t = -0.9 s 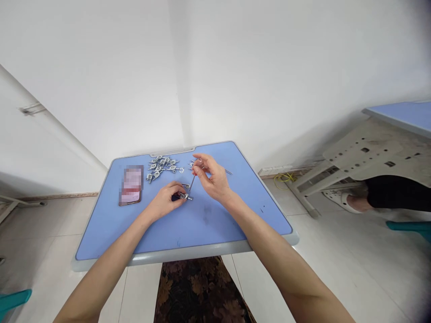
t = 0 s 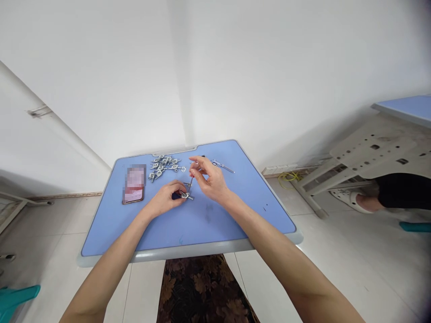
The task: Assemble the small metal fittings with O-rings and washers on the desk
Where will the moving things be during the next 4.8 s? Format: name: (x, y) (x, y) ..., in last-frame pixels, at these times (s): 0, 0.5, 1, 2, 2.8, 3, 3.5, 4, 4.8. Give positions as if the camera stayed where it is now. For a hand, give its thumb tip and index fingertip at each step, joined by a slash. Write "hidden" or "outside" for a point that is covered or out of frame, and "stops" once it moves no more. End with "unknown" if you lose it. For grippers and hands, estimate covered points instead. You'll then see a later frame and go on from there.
right hand: (193, 170)/(189, 159) (192, 172)/(188, 162) (192, 173)/(187, 163) (190, 171)/(189, 164) (186, 177)/(176, 168) (187, 174)/(182, 167) (188, 173)/(177, 165) (187, 174)/(176, 163) (183, 175)/(180, 170)

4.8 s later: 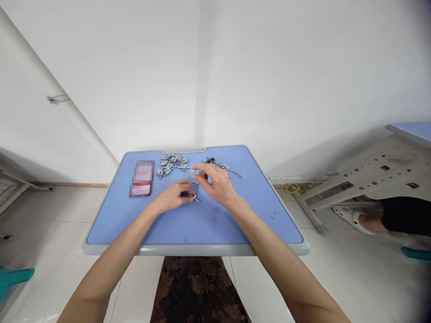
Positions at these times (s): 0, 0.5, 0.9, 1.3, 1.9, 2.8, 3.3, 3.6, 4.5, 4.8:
right hand: (195, 175)/(191, 169) (192, 175)/(191, 170) (200, 173)/(193, 163) (195, 174)/(195, 169) (199, 175)/(187, 162) (193, 165)/(191, 153) (195, 171)/(187, 159) (194, 170)/(190, 162) (201, 170)/(192, 155) (194, 172)/(190, 166)

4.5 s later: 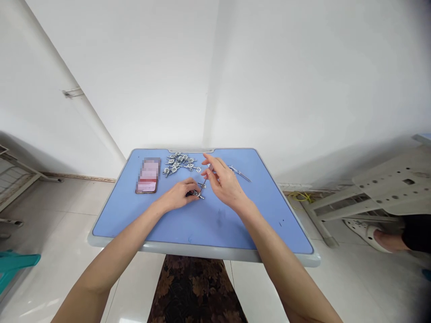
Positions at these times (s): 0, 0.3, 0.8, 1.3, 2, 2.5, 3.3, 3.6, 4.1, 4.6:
clear-handled screwdriver: (205, 179) (204, 180) (203, 178) (203, 177) (204, 178) (205, 179) (218, 177) (226, 176) stops
metal fitting with prongs: (197, 194) (197, 194) (197, 194) (197, 193) (197, 193) (197, 194) (200, 199) (200, 202) stops
left hand: (198, 197)/(202, 195) (198, 198)/(202, 196) (199, 198)/(202, 196) (200, 197)/(203, 196) (199, 198)/(203, 195) (199, 198)/(204, 196) (200, 201)/(206, 198) (200, 202)/(205, 202) stops
right hand: (209, 171)/(200, 155) (201, 173)/(197, 166) (202, 171)/(198, 163) (204, 170)/(197, 161) (206, 172)/(198, 156) (203, 172)/(200, 163) (220, 170)/(220, 160) (228, 171)/(230, 159) stops

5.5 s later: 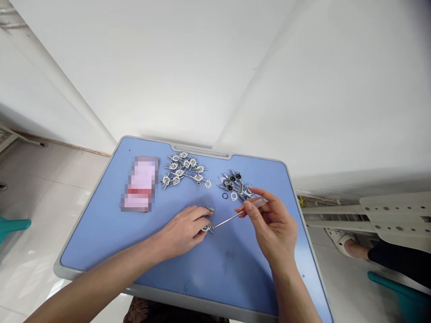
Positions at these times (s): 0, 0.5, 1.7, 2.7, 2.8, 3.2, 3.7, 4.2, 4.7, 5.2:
clear-handled screwdriver: (241, 213) (244, 213) (236, 211) (235, 211) (235, 212) (236, 213) (230, 217) stops
right hand: (245, 202)/(249, 189) (249, 201)/(253, 188) (240, 199)/(243, 188) (238, 200)/(242, 188) (237, 201)/(241, 189) (238, 204)/(243, 191) (233, 212)/(236, 195) (237, 210)/(242, 193) (236, 208)/(242, 191) (234, 206)/(240, 191)

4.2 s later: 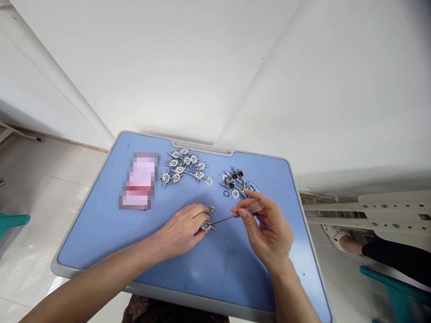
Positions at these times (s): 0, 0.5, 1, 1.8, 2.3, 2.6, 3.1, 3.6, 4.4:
right hand: (239, 209)/(244, 192) (238, 206)/(245, 189) (236, 204)/(242, 189) (237, 200)/(239, 188) (248, 197)/(248, 186) (247, 198)/(246, 186) (241, 198)/(240, 187) (241, 195)/(240, 186) (245, 195)/(243, 186)

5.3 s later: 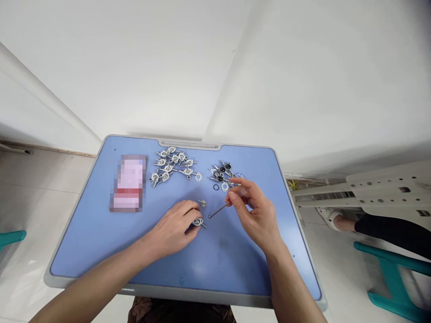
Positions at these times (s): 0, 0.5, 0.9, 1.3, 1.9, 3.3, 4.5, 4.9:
right hand: (231, 193)/(230, 181) (234, 191)/(233, 179) (237, 191)/(237, 178) (226, 187)/(231, 186) (224, 189)/(232, 189) (222, 186)/(228, 188) (221, 186)/(229, 188) (219, 189)/(227, 189)

